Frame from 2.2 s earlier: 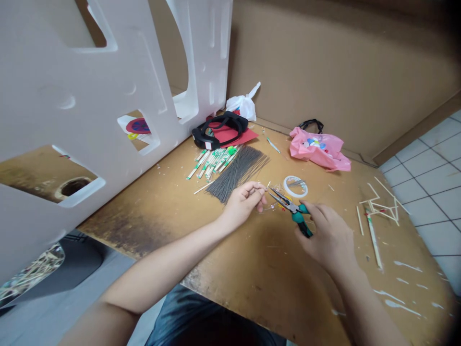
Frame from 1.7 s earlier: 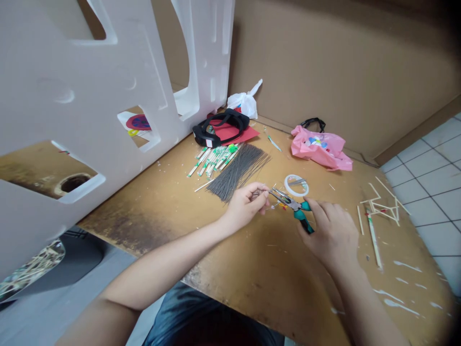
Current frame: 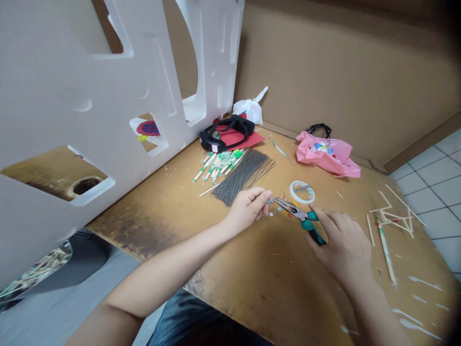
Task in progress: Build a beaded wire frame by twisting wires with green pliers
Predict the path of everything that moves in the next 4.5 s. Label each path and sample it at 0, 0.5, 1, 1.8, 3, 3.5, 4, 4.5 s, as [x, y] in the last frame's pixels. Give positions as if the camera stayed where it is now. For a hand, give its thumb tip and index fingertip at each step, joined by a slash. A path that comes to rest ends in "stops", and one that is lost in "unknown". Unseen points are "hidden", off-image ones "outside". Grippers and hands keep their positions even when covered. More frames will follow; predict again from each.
beaded wire loop: [269, 208] [270, 204] [271, 205] [268, 211] [274, 206] [280, 200] [279, 198] [278, 196]
left hand: [275, 191]/[271, 204] [272, 194]/[267, 212] [273, 194]/[267, 212] [275, 194]/[267, 206] [276, 197]/[273, 206] [273, 201]/[275, 206] stops
right hand: [310, 225]/[311, 207] [308, 225]/[309, 206] [308, 223]/[311, 207] [308, 226]/[308, 209] [310, 229]/[303, 210] [307, 236]/[298, 219] [303, 236]/[294, 222] [302, 236]/[294, 226]

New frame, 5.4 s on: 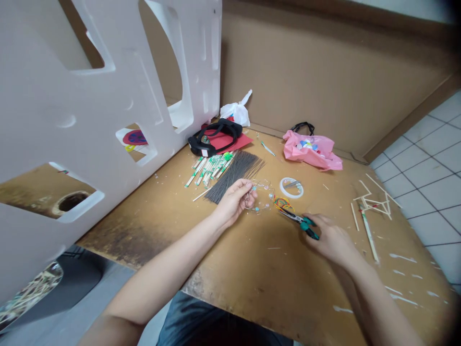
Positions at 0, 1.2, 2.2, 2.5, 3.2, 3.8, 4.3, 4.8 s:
green-handled pliers: [304, 223] [326, 228] stops
beaded wire loop: [261, 197] [278, 213] [279, 221] [278, 222] [275, 223] [274, 223] [279, 221] [279, 226]
left hand: [255, 184]/[252, 185] [265, 198]/[266, 191] [275, 212]/[275, 213] [274, 211]/[274, 208] [271, 203]/[269, 203] [271, 204]/[267, 202] [274, 211]/[273, 204] [273, 215]/[275, 210]
right hand: [308, 232]/[303, 217] [290, 219]/[286, 216] [288, 218]/[281, 218] [285, 220]/[279, 220] [287, 217]/[281, 219] [285, 219]/[280, 220] [292, 216]/[285, 216] [291, 215]/[286, 217]

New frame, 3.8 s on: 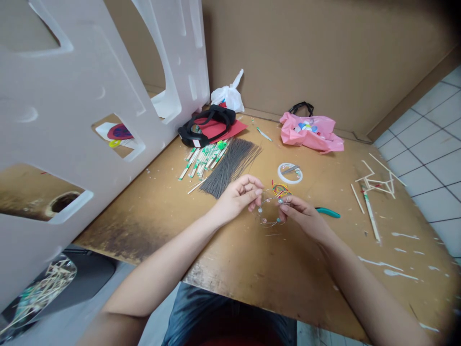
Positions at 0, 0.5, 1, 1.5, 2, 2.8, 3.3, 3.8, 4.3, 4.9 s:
left hand: [265, 191]/[261, 189] [268, 199]/[267, 191] [267, 202]/[270, 198] [267, 203]/[270, 203] [264, 197]/[266, 198] [263, 194]/[266, 195] [262, 193]/[263, 195] [263, 193]/[264, 195] [262, 191]/[261, 196] [263, 192]/[258, 199]
right hand: [281, 206]/[277, 207] [288, 202]/[282, 203] [287, 202]/[283, 203] [285, 201]/[281, 204] [288, 201]/[282, 201] [288, 200]/[282, 200] [288, 201]/[282, 202] [286, 201]/[279, 201] [282, 204]/[276, 202] [283, 204]/[278, 201]

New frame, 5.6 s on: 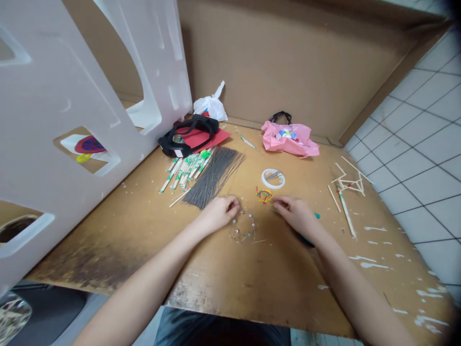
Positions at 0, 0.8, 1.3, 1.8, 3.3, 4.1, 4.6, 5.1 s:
green-handled pliers: [308, 229] [308, 229] [308, 229] [308, 229] [308, 229] [308, 229] [291, 218] [291, 218]
left hand: [238, 207]/[239, 211] [239, 200]/[239, 202] [240, 201]/[240, 202] [240, 201]/[240, 203] [253, 208]/[249, 209] [253, 210]/[248, 209] [252, 207]/[246, 209] [251, 209]/[245, 211]
right hand: [276, 204]/[270, 202] [273, 181]/[275, 176] [275, 174]/[275, 175] [277, 173]/[272, 174] [254, 213]/[255, 212] [252, 213]/[254, 216] [300, 232]/[295, 211] [299, 216]/[297, 205]

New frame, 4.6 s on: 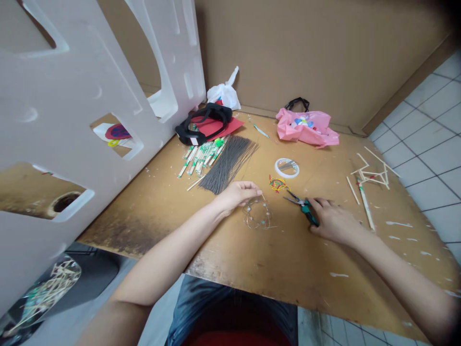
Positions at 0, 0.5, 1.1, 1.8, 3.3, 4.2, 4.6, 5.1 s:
green-handled pliers: [305, 207] [307, 203] [300, 199] [301, 202] [292, 202] [288, 198] [287, 198] [295, 209]
left hand: [266, 193]/[259, 195] [266, 194]/[259, 196] [265, 194]/[257, 197] [269, 194]/[264, 196] [263, 183]/[249, 196] [263, 184]/[248, 195] [263, 183]/[248, 195] [262, 193]/[249, 202]
right hand: [314, 222]/[309, 201] [314, 204]/[312, 194] [306, 199]/[304, 189] [313, 208]/[309, 205] [301, 200]/[296, 188] [297, 198]/[292, 187] [298, 196]/[292, 187] [306, 220]/[297, 219]

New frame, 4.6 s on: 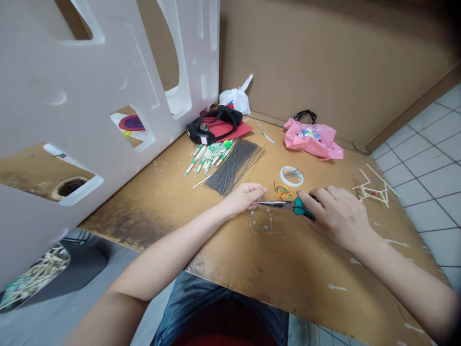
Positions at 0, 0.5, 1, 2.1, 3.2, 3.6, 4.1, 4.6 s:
green-handled pliers: [296, 206] [302, 217] [310, 211] [329, 216] stops
beaded wire loop: [261, 219] [263, 223] [263, 219] [269, 220] [268, 214] stops
left hand: [273, 189]/[256, 198] [270, 198]/[257, 206] [269, 192]/[262, 203] [274, 209]/[266, 209] [273, 200]/[271, 203] [275, 204]/[272, 201] [272, 206]/[268, 201] [273, 201]/[267, 196]
right hand: [305, 205]/[299, 196] [310, 229]/[301, 228] [311, 224]/[300, 207] [278, 206]/[273, 207] [282, 191]/[283, 194] [282, 188]/[282, 192] [285, 188]/[283, 191] [280, 194]/[279, 197]

